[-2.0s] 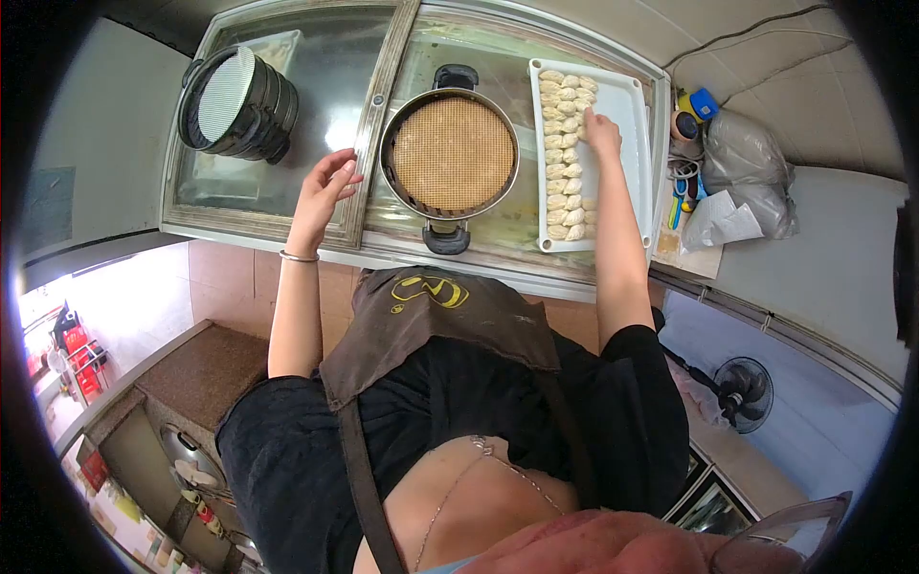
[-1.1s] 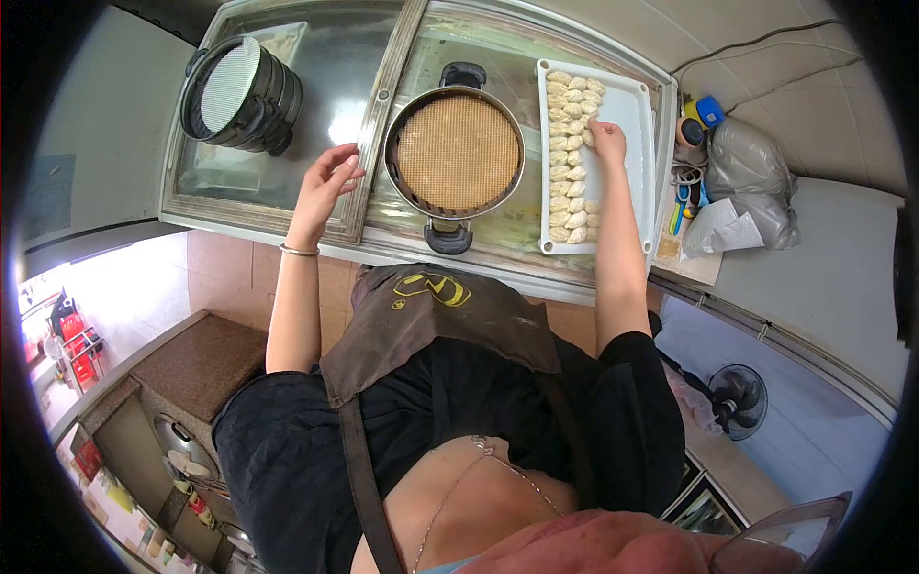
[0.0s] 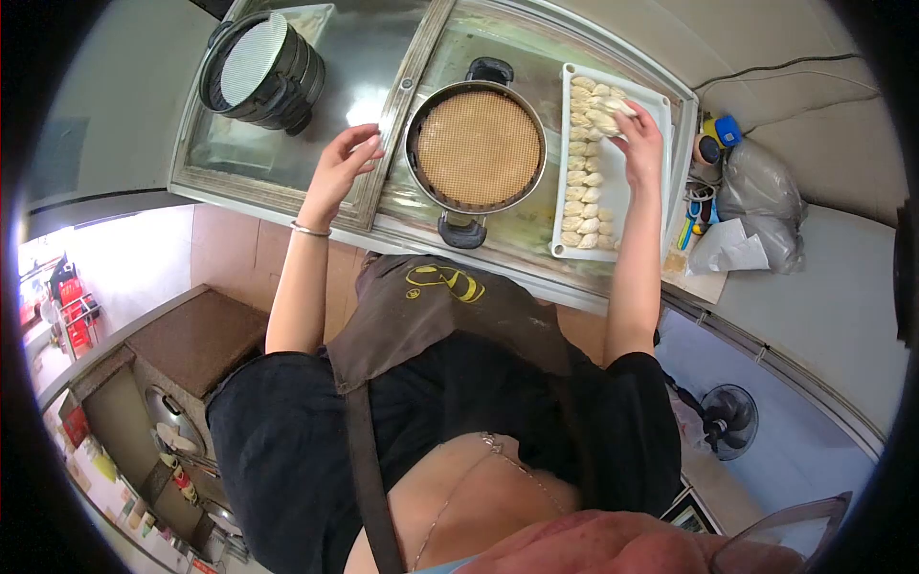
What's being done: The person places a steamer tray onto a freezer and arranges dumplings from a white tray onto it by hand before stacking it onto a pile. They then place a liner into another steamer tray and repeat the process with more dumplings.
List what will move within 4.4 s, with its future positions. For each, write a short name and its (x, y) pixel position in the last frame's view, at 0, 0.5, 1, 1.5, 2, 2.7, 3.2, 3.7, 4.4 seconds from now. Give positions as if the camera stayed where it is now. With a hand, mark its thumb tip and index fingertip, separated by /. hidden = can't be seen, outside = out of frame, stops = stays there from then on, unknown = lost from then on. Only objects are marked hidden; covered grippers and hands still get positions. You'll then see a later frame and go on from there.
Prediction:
pair of pleated dumplings: (612, 115) (481, 147) stops
pleated dumpling: hidden hidden hidden hidden (616, 105) (494, 115) (488, 107) stops
pleated dumpling: hidden hidden hidden hidden (624, 111) (510, 119) (502, 120) stops
left hand: (373, 139)/(376, 128) (363, 139)/(366, 127) (357, 138)/(360, 127) (358, 136)/(360, 125) (359, 134)/(362, 123) (493, 124)/(493, 102) (493, 110)/(481, 101) (490, 115)/(481, 96) (483, 115)/(486, 98)
right hand: (615, 113)/(619, 101) (485, 139)/(492, 114) (621, 101)/(627, 103) (613, 100)/(625, 109) (607, 102)/(621, 104) (493, 130)/(491, 95) (494, 137)/(494, 94) (506, 130)/(505, 105) (517, 131)/(508, 109)

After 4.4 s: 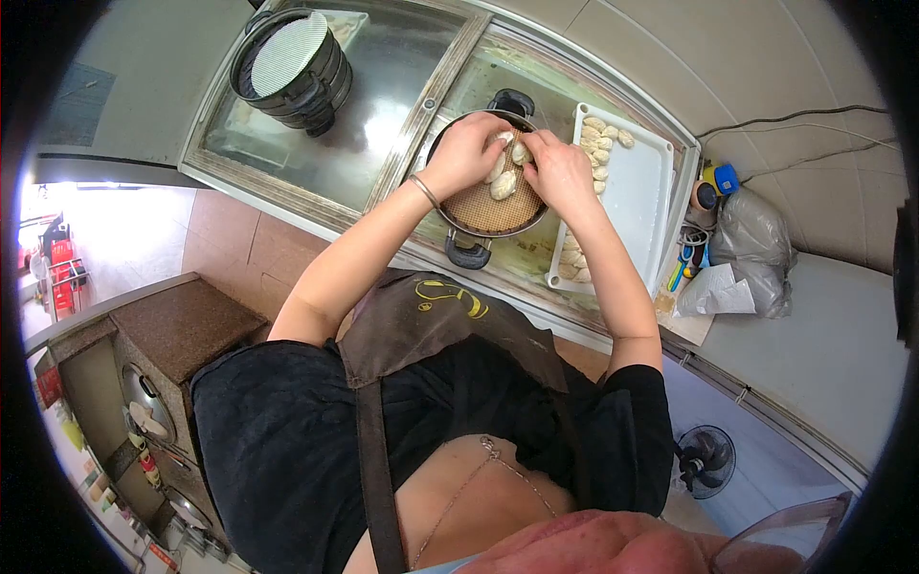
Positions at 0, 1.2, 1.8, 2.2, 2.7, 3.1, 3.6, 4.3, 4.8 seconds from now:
pleated dumpling: (626, 139) (623, 142) (529, 191) (522, 200) stops
pleated dumpling: hidden hidden hidden (624, 280) (618, 281) (615, 281) (645, 256) (458, 157) (458, 157)
left hand: (503, 144)/(507, 128) (461, 142)/(465, 122) (460, 168)/(463, 145) (458, 169)/(461, 147) (442, 164)/(445, 145) (432, 154)/(435, 136) (421, 157)/(422, 137) (405, 155)/(406, 134) (416, 147)/(419, 127)
right hand: (533, 163)/(526, 141) (618, 141)/(629, 134) (525, 196)/(532, 182) (521, 205)/(528, 188) (627, 211)/(627, 200) (616, 287)/(621, 274) (633, 260)/(640, 251) (489, 163)/(497, 135) (611, 250)/(611, 240)

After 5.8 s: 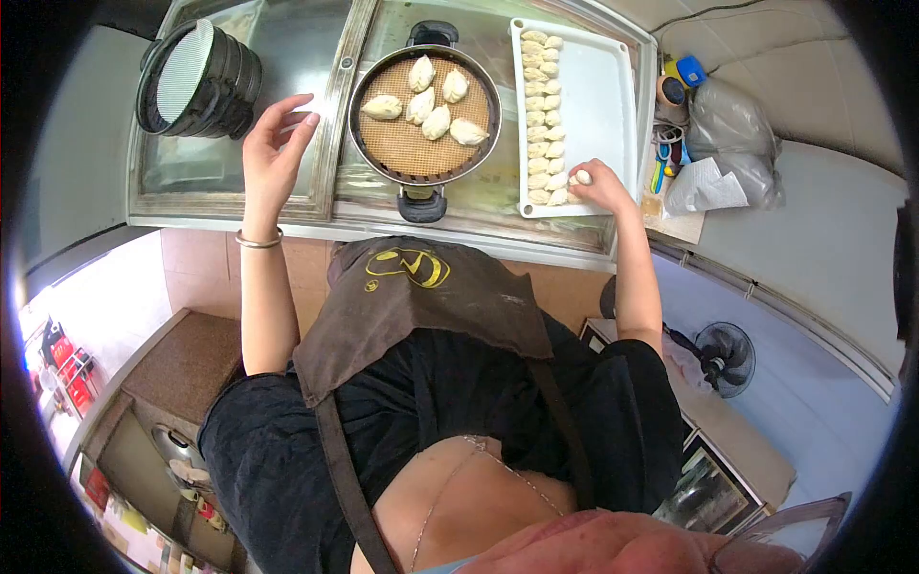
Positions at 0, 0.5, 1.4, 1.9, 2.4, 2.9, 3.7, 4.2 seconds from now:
metal steamer tray with black handles: (178, 77) (178, 77) (178, 77) (178, 77) (175, 80) (173, 80) (430, 107) (426, 109)
white mesh steamer liner: (184, 72) (184, 72) (184, 72) (184, 72) (181, 72) (178, 75) (440, 118) (435, 123)
pleated dumpling: (583, 177) (576, 113) (403, 148) (402, 160) (402, 160) (402, 160) hidden hidden
pleated dumpling: (574, 182) (566, 131) (423, 155) (422, 160) (424, 162) (424, 162) hidden hidden
left hand: (312, 119)/(310, 98) (410, 139)/(404, 94) (400, 153)/(406, 130) (265, 108)/(248, 97) (191, 114)/(199, 108) (202, 135)/(209, 123) (342, 127)/(335, 110) (383, 118)/(336, 63)
right hand: (572, 187)/(574, 175) (584, 113)/(584, 102) (420, 169)/(430, 150) (433, 169)/(444, 158) (464, 150)/(466, 142) (468, 141)/(469, 137) (500, 119)/(513, 89) (495, 95)/(522, 61)

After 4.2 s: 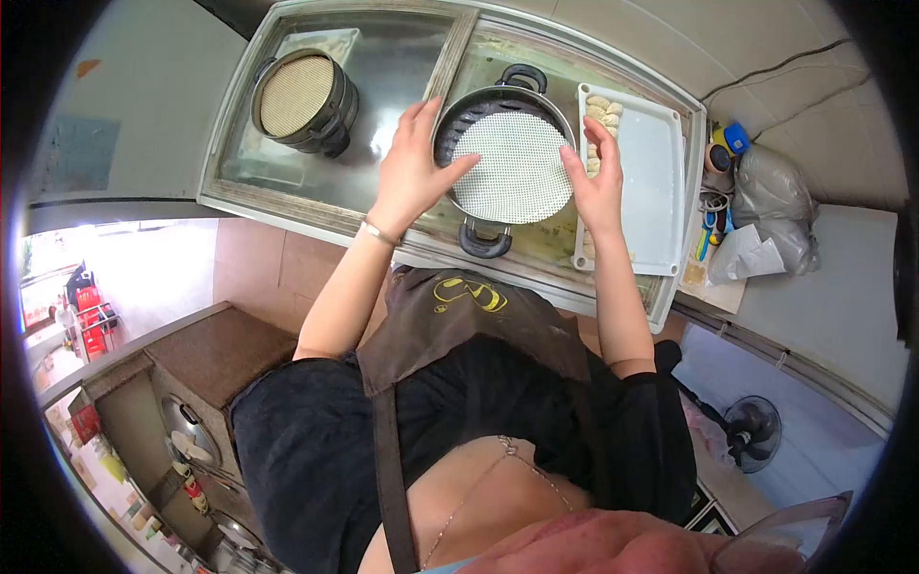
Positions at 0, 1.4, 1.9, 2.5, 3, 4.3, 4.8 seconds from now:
pleated dumpling: hidden hidden hidden (607, 183) (622, 179) (493, 152) (491, 156)
pleated dumpling: hidden hidden hidden (606, 198) (612, 192) (514, 153) (518, 157)
left hand: (470, 156)/(436, 103) (434, 134)/(423, 113) (435, 132)/(426, 112) (430, 136)/(421, 116) (420, 137)/(411, 114) (491, 168)/(495, 137) (484, 153)/(483, 114)
right hand: (563, 150)/(587, 123) (615, 170)/(626, 173) (605, 169)/(614, 174) (609, 173)/(612, 181) (615, 182)/(627, 175) (516, 169)/(513, 130) (633, 149)/(632, 150)

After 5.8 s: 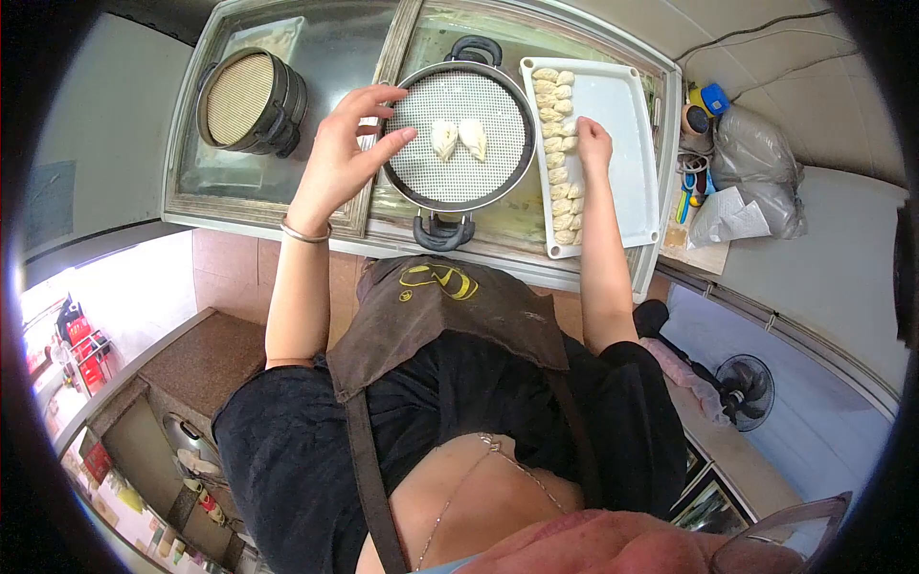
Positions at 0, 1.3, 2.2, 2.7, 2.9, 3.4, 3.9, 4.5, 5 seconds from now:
pleated dumpling: (570, 128) (454, 125) (426, 103) (432, 105) (434, 105) (439, 107) (425, 103) stops
pleated dumpling: (570, 142) (480, 135) (492, 97) (472, 103) (479, 99) stops
left hand: (409, 134)/(404, 95) (445, 154)/(446, 118) (417, 118)/(427, 85) (417, 111)/(433, 103) (412, 117)/(444, 101) (423, 108)/(455, 88) (371, 113)/(379, 56) (350, 129)/(343, 90) (344, 136)/(335, 99)
right hand: (581, 116)/(580, 120) (464, 154)/(467, 108) (485, 108)/(478, 64) (492, 104)/(454, 84) (532, 95)/(505, 62) (581, 101)/(584, 97) (555, 80)/(556, 89) (552, 86)/(545, 90) (540, 87)/(535, 99)

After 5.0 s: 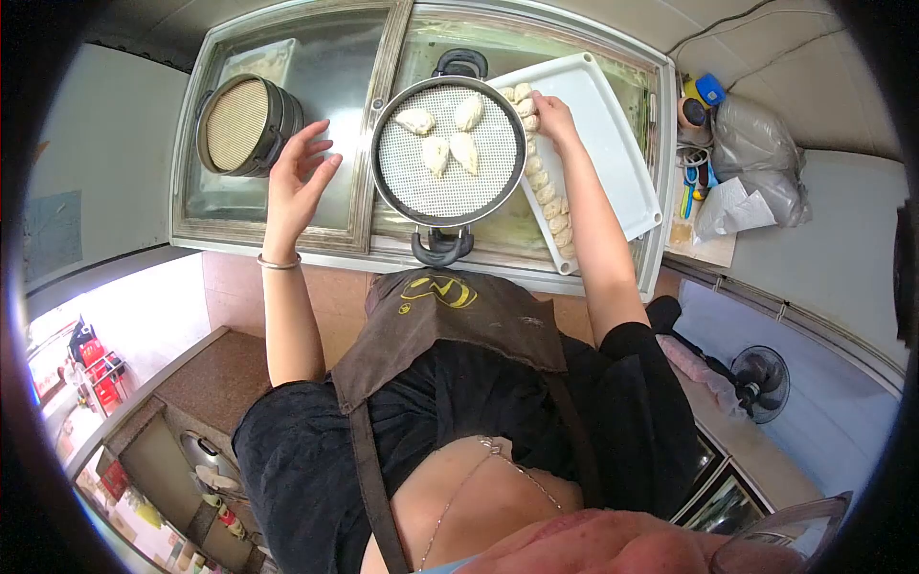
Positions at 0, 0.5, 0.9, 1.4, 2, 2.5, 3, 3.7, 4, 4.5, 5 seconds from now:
pleated dumpling: (527, 108) (527, 110) (545, 101) (428, 130) (410, 148) (407, 162) stops
pleated dumpling: (530, 123) (533, 126) (538, 118) (456, 139) (492, 135) (497, 147) stops
pleated dumpling: hidden (520, 92) (520, 92) (520, 92) (520, 92) (520, 92) (517, 94) (489, 101) (434, 199) stops
left hand: (337, 159)/(326, 124) (336, 157)/(327, 122) (340, 157)/(331, 120) (438, 141)/(422, 117) (410, 158)/(409, 139) (410, 185)/(408, 146) (384, 174)/(377, 135) (367, 174)/(353, 139) (362, 182)/(356, 144) (344, 201)/(332, 167) (339, 200)/(330, 166)
right hand: (532, 93)/(528, 105) (528, 106)/(535, 111) (535, 106)/(547, 98) (437, 163)/(432, 112) (491, 146)/(474, 96) (547, 67)/(543, 48) (527, 111)/(522, 82) (493, 121)/(488, 87) (446, 194)/(423, 184) (603, 183)/(607, 173) (609, 250)/(601, 233)

